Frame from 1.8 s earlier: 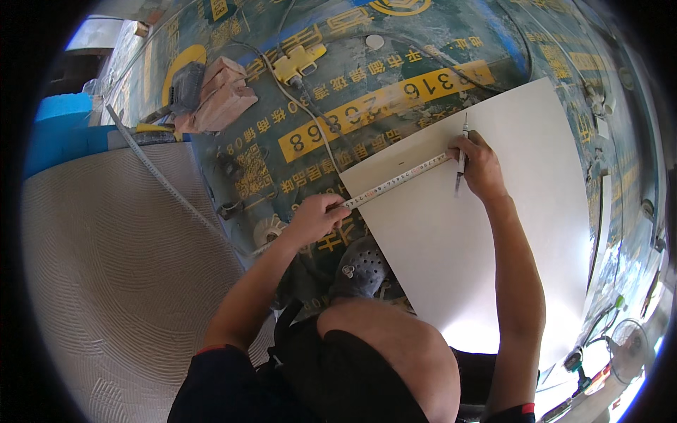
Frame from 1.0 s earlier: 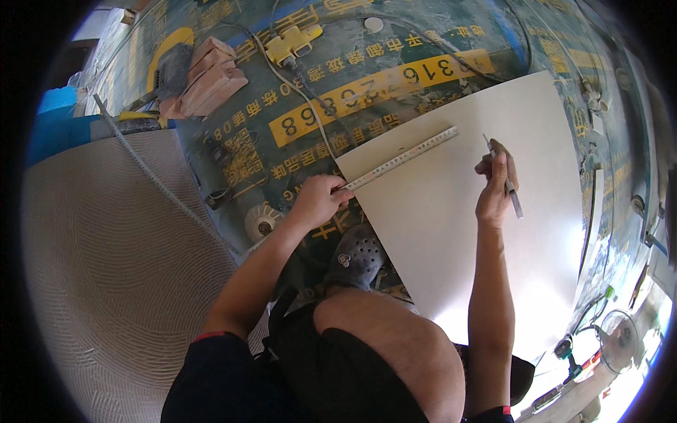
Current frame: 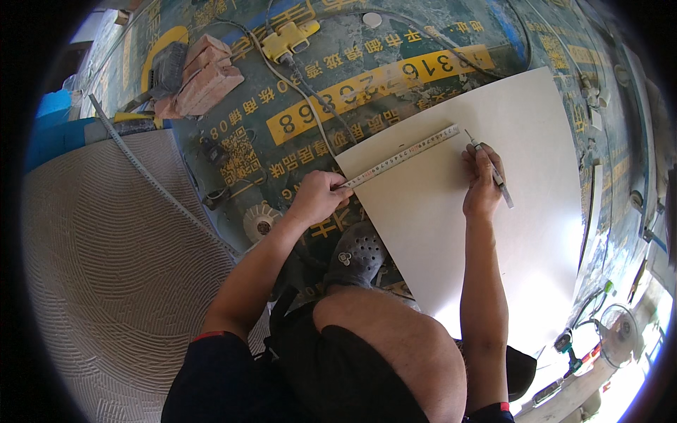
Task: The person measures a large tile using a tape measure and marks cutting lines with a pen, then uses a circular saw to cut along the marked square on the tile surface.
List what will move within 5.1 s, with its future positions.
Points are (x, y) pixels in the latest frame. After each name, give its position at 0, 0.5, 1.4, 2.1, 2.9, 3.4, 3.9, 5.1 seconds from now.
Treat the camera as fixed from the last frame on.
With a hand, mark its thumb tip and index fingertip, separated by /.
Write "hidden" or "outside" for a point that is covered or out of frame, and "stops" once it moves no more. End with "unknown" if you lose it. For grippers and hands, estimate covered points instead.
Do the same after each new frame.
long white measuring tape blade: (362, 179) (363, 178) (360, 181) (351, 185) (420, 291) (411, 299) stops
white marker pen: (491, 169) (492, 169) (486, 169) (496, 175) (526, 309) (515, 311) (516, 310) (506, 296)
left hand: (350, 191)/(345, 196) (351, 190)/(346, 195) (347, 193)/(344, 198) (342, 195)/(338, 202) (414, 304)/(409, 305) (408, 308)/(403, 310) stops
right hand: (484, 152)/(479, 146) (483, 151)/(480, 144) (476, 150)/(472, 146) (490, 156)/(482, 150) (529, 301)/(523, 292) (518, 306)/(512, 294) (519, 304)/(513, 292) (503, 286)/(505, 279)

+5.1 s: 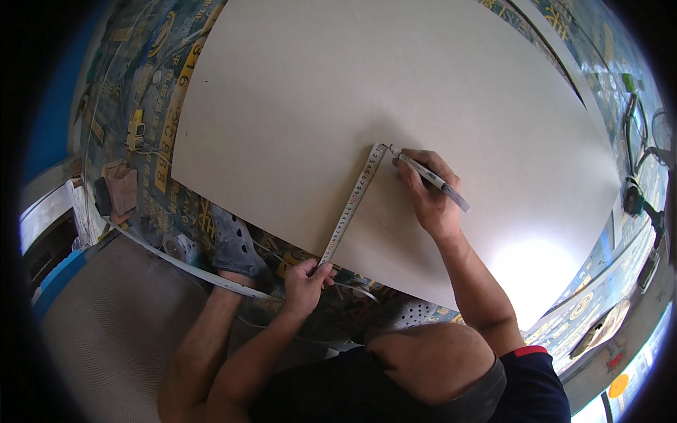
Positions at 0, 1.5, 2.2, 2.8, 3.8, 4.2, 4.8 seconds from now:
long white measuring tape blade: (331, 249) (322, 216) (299, 136) (331, 136) (312, 123) (321, 126) (338, 135)
white marker pen: (429, 177) (529, 276) (524, 261) (492, 233) stops
left hand: (329, 264)/(332, 269) (302, 221)/(300, 209) (294, 138)/(243, 105) (291, 121)/(228, 96) unknown
right hand: (405, 166)/(406, 156) (506, 274)/(516, 262) (500, 253)/(513, 235) (483, 220)/(492, 208) (486, 217)/(495, 209) (489, 221)/(495, 210) (484, 220)/(493, 209)

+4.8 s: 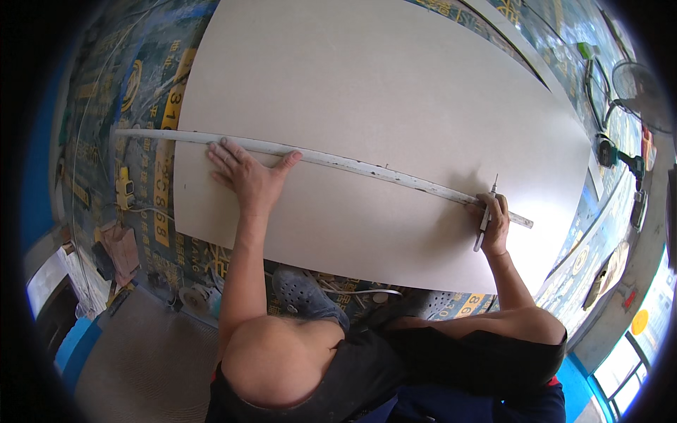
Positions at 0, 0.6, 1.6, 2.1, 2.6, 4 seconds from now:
long white measuring tape blade: (333, 162) (295, 152) (324, 161) (263, 145) (203, 140) (320, 160)
white marker pen: (487, 216) (492, 216) (520, 195) (289, 119) (226, 130) (435, 184)
left hand: (298, 157)/(220, 142) (306, 156)/(226, 144) (298, 159)/(220, 145) (305, 156)/(227, 143) (298, 156)/(235, 137) (299, 158)/(222, 144)
right hand: (474, 207)/(481, 196) (480, 204)/(487, 195) (499, 182)/(497, 165) (274, 127)/(269, 116) (217, 141)/(209, 130) (420, 185)/(412, 173)

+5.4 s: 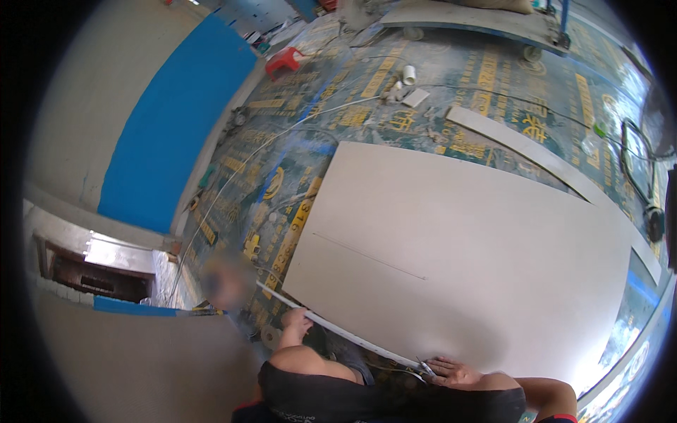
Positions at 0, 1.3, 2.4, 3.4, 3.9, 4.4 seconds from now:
long white measuring tape blade: (354, 339) (433, 230) (440, 229) (435, 240) (438, 246) hidden
white marker pen: (427, 370) (387, 306) (386, 322) (387, 322) (387, 324) (467, 243)
left hand: (303, 303)/(304, 304) (429, 244)/(442, 199) (436, 243)/(450, 195) (433, 247)/(450, 193) unknown
right hand: (439, 383)/(426, 375) (385, 329)/(381, 314) (387, 345)/(380, 328) (387, 345)/(381, 327) (388, 346)/(381, 328) (452, 244)/(466, 222)

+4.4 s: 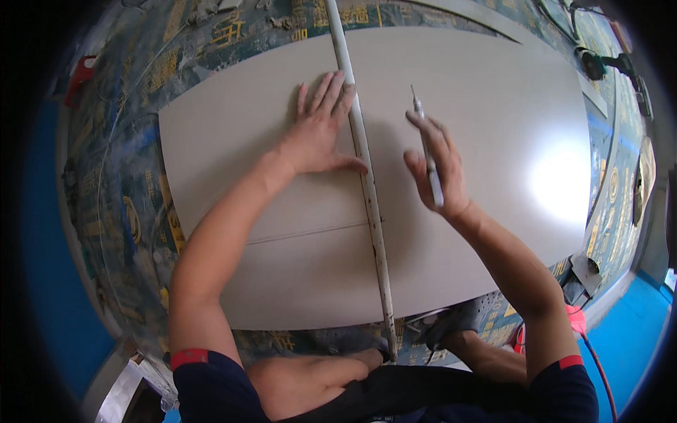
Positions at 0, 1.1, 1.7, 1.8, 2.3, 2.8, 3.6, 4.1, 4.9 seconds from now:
long white measuring tape blade: hidden hidden (367, 154) (369, 163) (370, 160) (371, 157) (234, 145) (194, 182) (184, 183)
white marker pen: (427, 150) (372, 62) (402, 201) (405, 228) (407, 269) (404, 286) (271, 225) (219, 261) (225, 281)
right hand: (404, 161)/(411, 120) (359, 59)/(361, 40) (390, 190)/(386, 165) (395, 220)/(389, 195) (400, 261)/(394, 234) (395, 287)/(385, 265) (277, 236)/(263, 225) (231, 274)/(217, 264) (235, 292)/(221, 282)

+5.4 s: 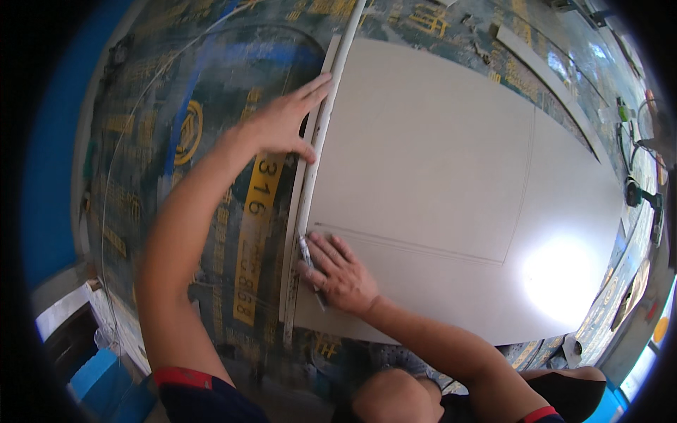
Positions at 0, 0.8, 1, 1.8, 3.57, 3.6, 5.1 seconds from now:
long white measuring tape blade: (319, 137) (321, 152) (321, 151) (315, 166) (322, 143) (323, 142) (323, 153)
white marker pen: (310, 266) (311, 300) (308, 300) (311, 325) (304, 313) (304, 312) (385, 159)
right hand: (316, 280)/(303, 265) (321, 304)/(308, 296) (319, 307)/(305, 300) (319, 335)/(309, 327) (316, 327)/(303, 319) (316, 327)/(304, 319) (365, 155)/(366, 122)

